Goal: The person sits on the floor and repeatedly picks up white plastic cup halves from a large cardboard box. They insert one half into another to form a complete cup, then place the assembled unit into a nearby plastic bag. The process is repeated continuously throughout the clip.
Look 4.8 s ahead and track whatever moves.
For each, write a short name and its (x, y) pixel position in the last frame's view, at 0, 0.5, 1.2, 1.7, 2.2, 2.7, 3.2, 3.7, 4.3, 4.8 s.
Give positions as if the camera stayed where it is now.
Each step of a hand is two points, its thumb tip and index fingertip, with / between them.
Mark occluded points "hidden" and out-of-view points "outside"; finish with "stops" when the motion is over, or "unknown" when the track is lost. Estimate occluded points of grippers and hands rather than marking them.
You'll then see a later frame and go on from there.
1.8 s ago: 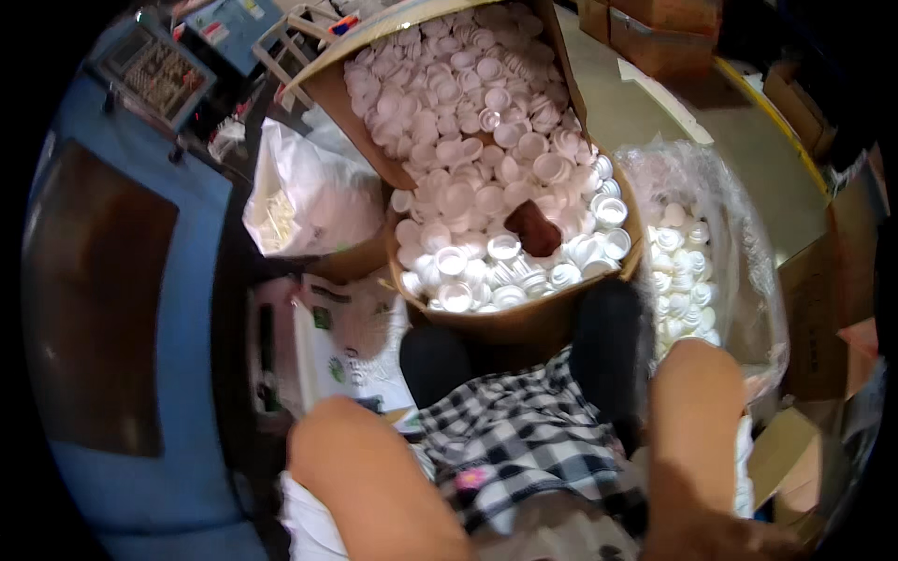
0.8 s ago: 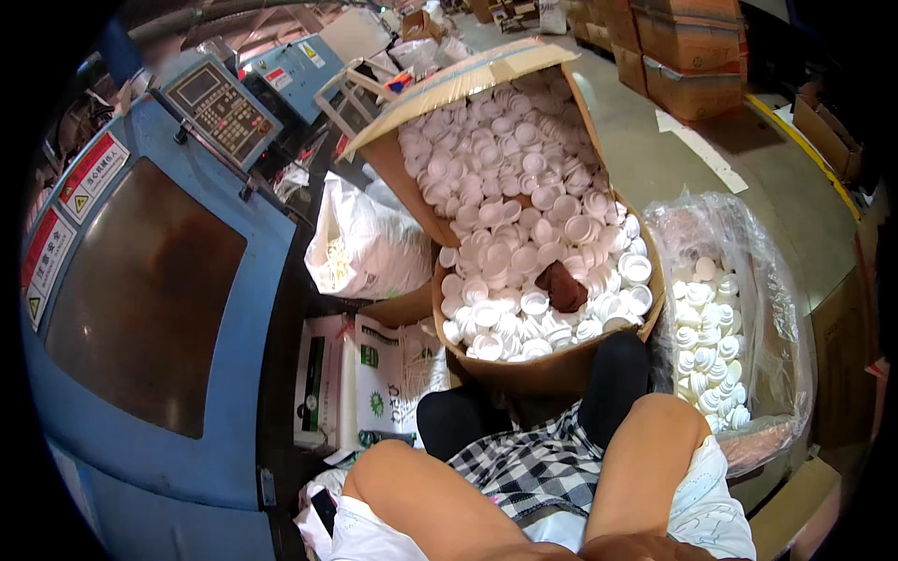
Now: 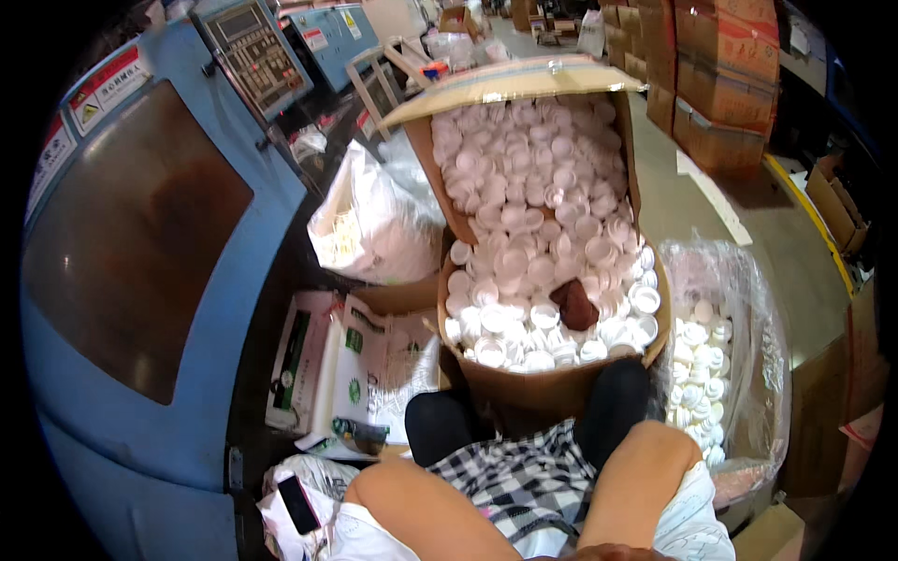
right hand: outside/(734, 544) outside outside outside unknown

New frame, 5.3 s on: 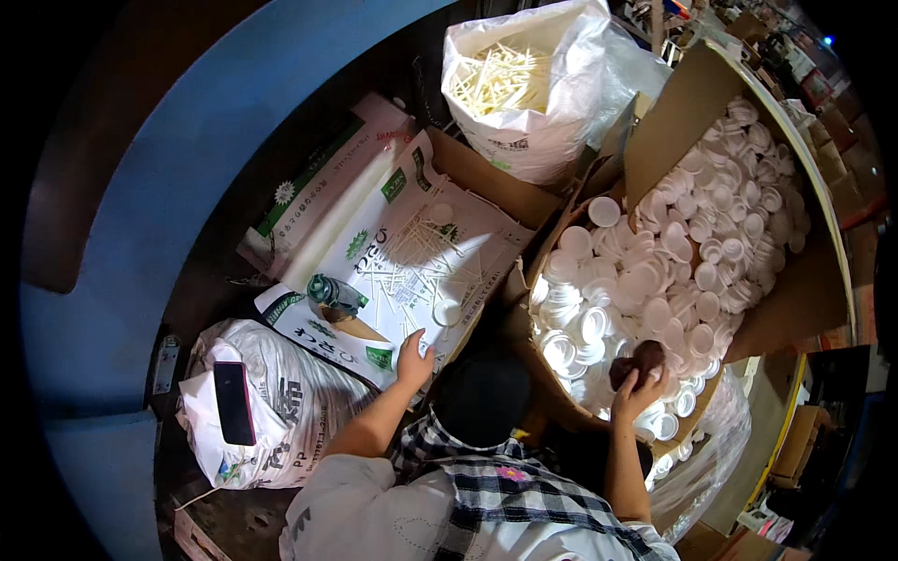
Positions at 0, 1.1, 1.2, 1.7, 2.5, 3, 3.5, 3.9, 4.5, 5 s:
brown cloth: (638, 363) (617, 363) (614, 365) (615, 364) (610, 345) (689, 357) (685, 320) (695, 333) (682, 350) (702, 362)
flat white plastic lid: (446, 311) (456, 269) (461, 269) (486, 272) (560, 280) (633, 325) (636, 338) (638, 344) (651, 399) (638, 310)
flat white plastic lid: (442, 215) (442, 215) (442, 215) (442, 215) (569, 230) (661, 325) (661, 336) (669, 345) (663, 359) (646, 284)
left hand: (430, 347)/(422, 330) (455, 265)/(449, 262) (457, 243)/(452, 238) (458, 239)/(452, 231) (550, 274)/(553, 255) (639, 305)/(650, 305) (645, 328)/(641, 323) (644, 327)/(644, 326) (652, 388)/(653, 388) (641, 309)/(639, 300)
right hand: (637, 370)/(657, 364) (608, 377)/(620, 364) (607, 378)/(620, 367) (603, 383)/(615, 376) (610, 348)/(611, 347) (698, 354)/(692, 331) (683, 351)/(672, 319) (681, 354)/(683, 325) (687, 349)/(671, 347) (706, 380)/(700, 357)

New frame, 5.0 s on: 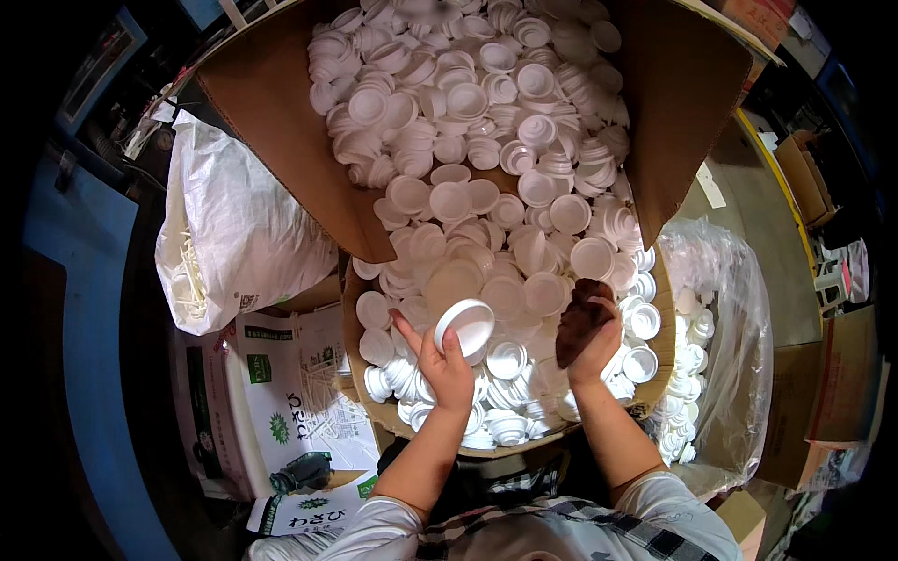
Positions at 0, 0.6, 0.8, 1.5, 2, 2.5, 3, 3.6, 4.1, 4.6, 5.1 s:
brown cloth: (582, 320) (546, 342) (545, 341) (561, 312) stops
flat white plastic lid: (464, 327) (530, 369) (491, 341) (494, 338) (504, 343) (498, 342) (488, 342) (490, 337) (493, 337) (505, 335) (513, 339)
stepped white plastic cup half: hidden hidden hidden hidden hidden (535, 321) (524, 331) (505, 337) (507, 338) (513, 341) (515, 346)
left hand: (459, 331)/(455, 318) (540, 384)/(525, 353) (478, 340)/(481, 326) (442, 329)/(485, 313) (462, 331)/(492, 317) (456, 328)/(484, 310) (448, 327)/(472, 309) (473, 335)/(486, 311) (476, 335)/(490, 310) (505, 352)/(496, 319) (507, 349)/(498, 321)
right hand: (614, 324)/(591, 297) (557, 322)/(538, 322) (561, 302)/(550, 302) (582, 280)/(599, 259) (587, 278)/(597, 275) (538, 329)/(544, 303) (518, 365)/(525, 309) (505, 365)/(516, 320) (503, 366)/(513, 319) (516, 364)/(536, 301) (518, 354)/(537, 314)

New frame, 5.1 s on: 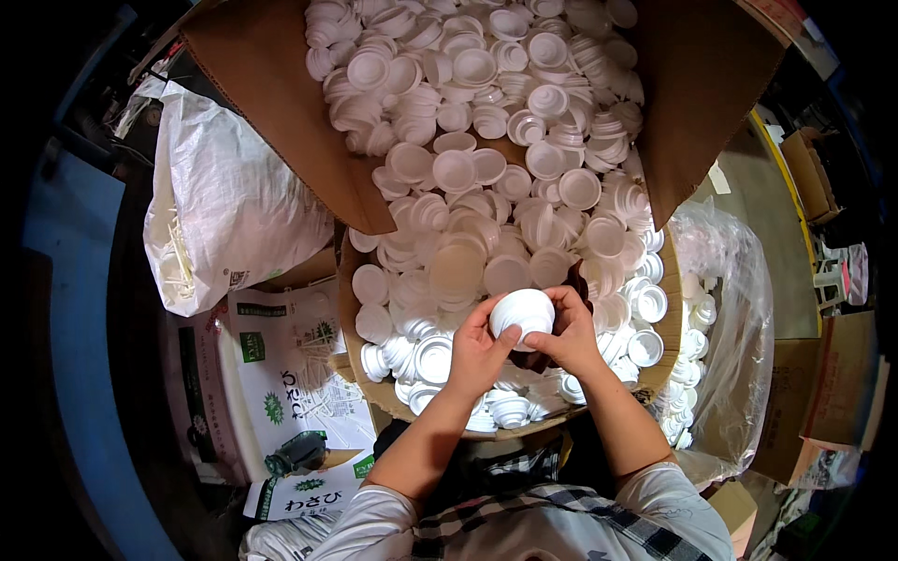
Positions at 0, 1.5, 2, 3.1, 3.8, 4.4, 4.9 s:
flat white plastic lid: (457, 269) (473, 304) (516, 316) (494, 308) (499, 333) stops
stepped white plastic cup half: hidden hidden (630, 252) (553, 296) (538, 319) (508, 332) (509, 335)
left hand: (516, 328)/(506, 297) (485, 305)/(475, 282) (476, 305)/(511, 293) (435, 296)/(499, 288) (430, 296)/(513, 300) (439, 300)/(514, 297) (448, 302)/(513, 303)
right hand: (527, 333)/(547, 291) (704, 296)/(708, 298) (611, 253)/(628, 244) (578, 302)/(558, 269) (534, 350)/(548, 298) (523, 362)/(516, 327) (518, 365)/(511, 329)

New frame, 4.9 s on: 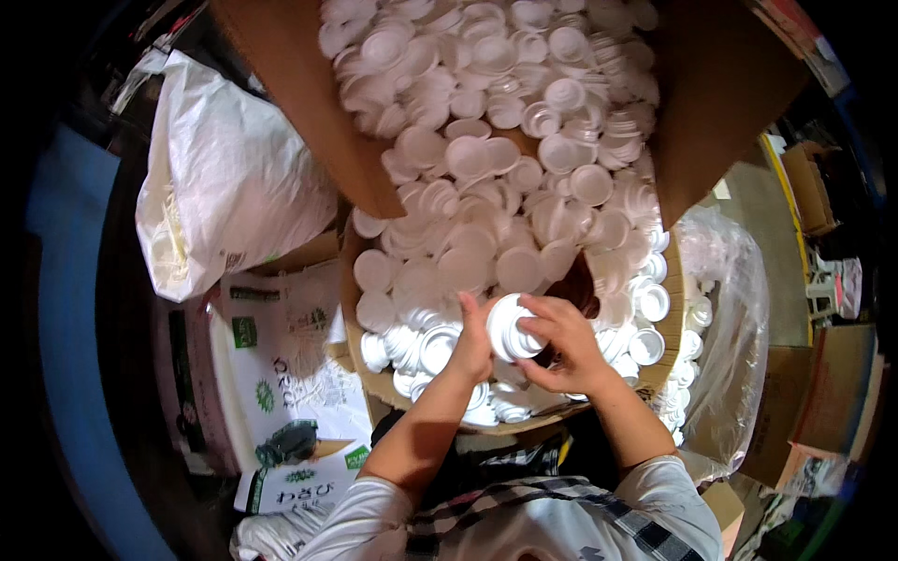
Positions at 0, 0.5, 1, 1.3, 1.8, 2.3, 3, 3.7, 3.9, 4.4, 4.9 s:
flat white plastic lid: (508, 328) (520, 305) (510, 304) (695, 257) hidden hidden hidden hidden hidden hidden hidden
stepped white plastic cup half: (519, 328) (521, 309) (511, 307) (695, 257) hidden hidden hidden hidden hidden hidden hidden
left hand: (458, 293)/(521, 296) (514, 318)/(503, 285) (498, 308)/(492, 280) (489, 291)/(490, 273) (492, 323)/(493, 316) (423, 481)/(421, 477) (433, 488)/(431, 483) (423, 481)/(422, 477) (354, 412)/(357, 410) (311, 352)/(300, 351) (307, 341)/(295, 338)
right hand: (528, 358)/(524, 322) (520, 340)/(533, 273) (512, 332)/(520, 287) (670, 267)/(695, 267) (659, 435)/(653, 441) (623, 413)/(624, 412) (641, 337)/(648, 322) (529, 324)/(542, 297) (539, 330)/(550, 303) (548, 340)/(568, 314) (576, 342)/(580, 319)

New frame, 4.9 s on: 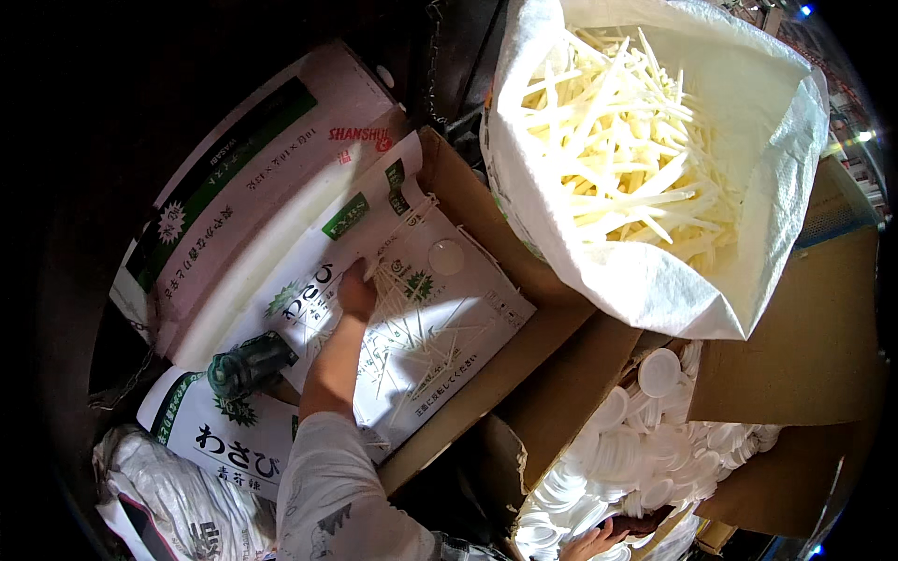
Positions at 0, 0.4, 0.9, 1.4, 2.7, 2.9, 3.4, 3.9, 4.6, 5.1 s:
brown cloth: (638, 525) (638, 525) (638, 525) (621, 517) outside (658, 551) (639, 559) (651, 541) (614, 541) (614, 541)
flat white plastic lid: (362, 266) (404, 279) (472, 300) outside outside (617, 536) (625, 545) (633, 554) (639, 478) (646, 510)
flat white plastic lid: (446, 257) (446, 257) (456, 285) outside (661, 549) (624, 490) (618, 496) (616, 509) (616, 509) hidden
stepped white plastic cup half: hidden hidden hidden hidden hidden hidden hidden hidden (649, 481) (658, 517)
left hand: (374, 276)/(366, 258) (462, 263)/(453, 255) (450, 278)/(464, 275) (617, 559)/(631, 560) (657, 560)/outside (629, 501)/(638, 508) (626, 506)/(632, 506) outside/(642, 530) (638, 464)/(644, 452) (644, 485)/(657, 483)
right hand: (600, 532)/(618, 522) (605, 541)/(616, 527) (594, 527)/(610, 519) (633, 513)/(645, 505) outside/(668, 550) (662, 560)/(672, 544) outside (662, 546)/(665, 532) (610, 505)/(629, 489) (651, 541)/(681, 519)

